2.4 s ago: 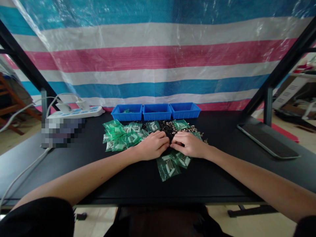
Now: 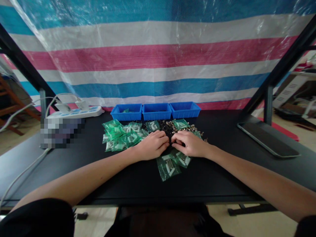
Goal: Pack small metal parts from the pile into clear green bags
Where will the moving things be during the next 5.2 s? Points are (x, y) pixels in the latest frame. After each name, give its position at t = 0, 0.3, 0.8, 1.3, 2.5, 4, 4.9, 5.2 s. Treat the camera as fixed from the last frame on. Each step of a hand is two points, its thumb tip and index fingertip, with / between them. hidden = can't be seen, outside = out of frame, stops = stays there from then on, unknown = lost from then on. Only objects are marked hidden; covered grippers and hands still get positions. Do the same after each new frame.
left hand: (169, 143)/(166, 146) (169, 143)/(167, 146) (169, 143)/(167, 146) (170, 143)/(166, 146) (169, 141)/(166, 145) (168, 140)/(168, 141) (165, 138)/(168, 135) (165, 138)/(168, 136)
right hand: (173, 145)/(174, 146) (173, 145)/(174, 145) (173, 144)/(174, 145) (173, 144)/(173, 144) (171, 144)/(174, 144) (175, 136)/(176, 137) (171, 109)/(169, 109) (169, 110)/(169, 107)

